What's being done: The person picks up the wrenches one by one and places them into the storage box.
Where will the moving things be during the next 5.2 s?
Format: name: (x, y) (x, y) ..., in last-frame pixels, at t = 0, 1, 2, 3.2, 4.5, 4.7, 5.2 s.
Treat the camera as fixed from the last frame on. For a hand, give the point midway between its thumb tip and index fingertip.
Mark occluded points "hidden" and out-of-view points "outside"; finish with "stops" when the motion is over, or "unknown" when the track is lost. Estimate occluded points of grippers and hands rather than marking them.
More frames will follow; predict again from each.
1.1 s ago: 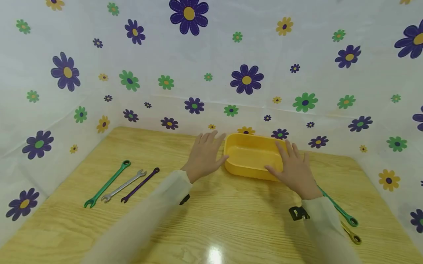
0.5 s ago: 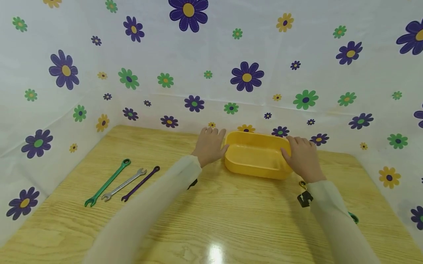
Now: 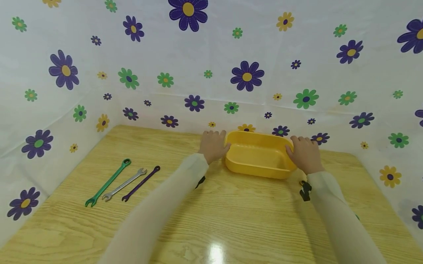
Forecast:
yellow plastic storage box: (260, 155) (260, 155) (258, 158) (233, 181) (231, 184) stops
left hand: (219, 139) (218, 146) (213, 150) (185, 172) (194, 152) (197, 151) (199, 151)
right hand: (278, 143) (283, 154) (281, 152) (263, 171) (261, 176) (261, 175) (265, 174)

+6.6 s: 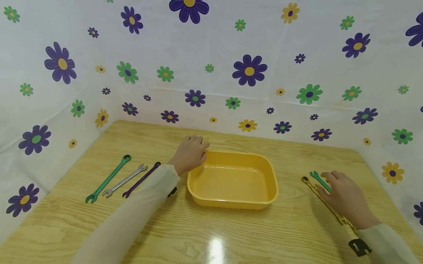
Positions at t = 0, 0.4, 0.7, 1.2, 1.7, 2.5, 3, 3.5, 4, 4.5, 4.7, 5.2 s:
right hand: (307, 180) (314, 182) (316, 182) (317, 187) (316, 188) (316, 192) (318, 194) (321, 195) stops

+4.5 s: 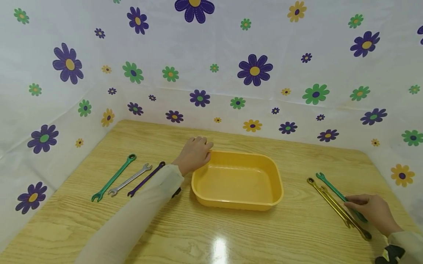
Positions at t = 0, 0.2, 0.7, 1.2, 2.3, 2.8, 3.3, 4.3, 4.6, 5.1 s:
green combination wrench: (341, 197) (341, 196) (342, 196) (341, 188) (350, 181) (344, 169) (321, 154) (267, 150) (252, 151) (241, 157)
right hand: (328, 196) (329, 197) (330, 197) (330, 191) (340, 185) (336, 172) (316, 159) (267, 155) (254, 155) (244, 159)

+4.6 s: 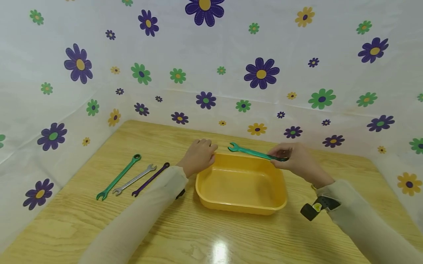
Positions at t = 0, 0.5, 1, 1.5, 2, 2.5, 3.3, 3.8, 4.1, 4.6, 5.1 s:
green combination wrench: (258, 154) (246, 159) (240, 166) (237, 170) (236, 171) (236, 172) (237, 175) (236, 174) (238, 174) stops
right hand: (259, 158) (249, 162) (244, 166) (241, 169) (239, 170) (239, 171) (240, 174) (237, 177) (237, 173) (252, 159) (282, 150)

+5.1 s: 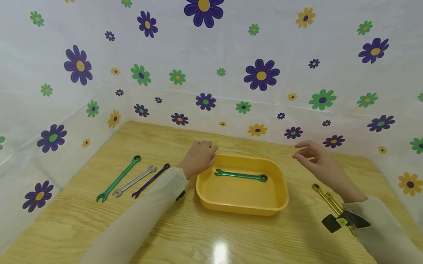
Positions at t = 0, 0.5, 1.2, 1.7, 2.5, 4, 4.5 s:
gold combination wrench: (341, 208) (341, 208) (341, 208) (341, 208) (355, 215) stops
right hand: (282, 151) (305, 161) (326, 181) (333, 196) (328, 206) (328, 208) (331, 211)

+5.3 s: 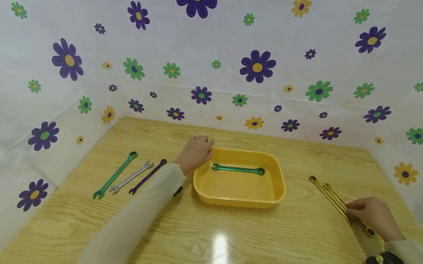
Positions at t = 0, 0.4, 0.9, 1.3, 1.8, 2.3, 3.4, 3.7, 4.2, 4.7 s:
gold combination wrench: (348, 208) (348, 209) (348, 209) (350, 207) (352, 204) (355, 201) (344, 163) (332, 151) (304, 138) (275, 134)
right hand: (329, 205) (330, 205) (330, 205) (333, 203) (335, 201) (338, 198) (328, 164) (319, 154) (296, 143) (268, 139)

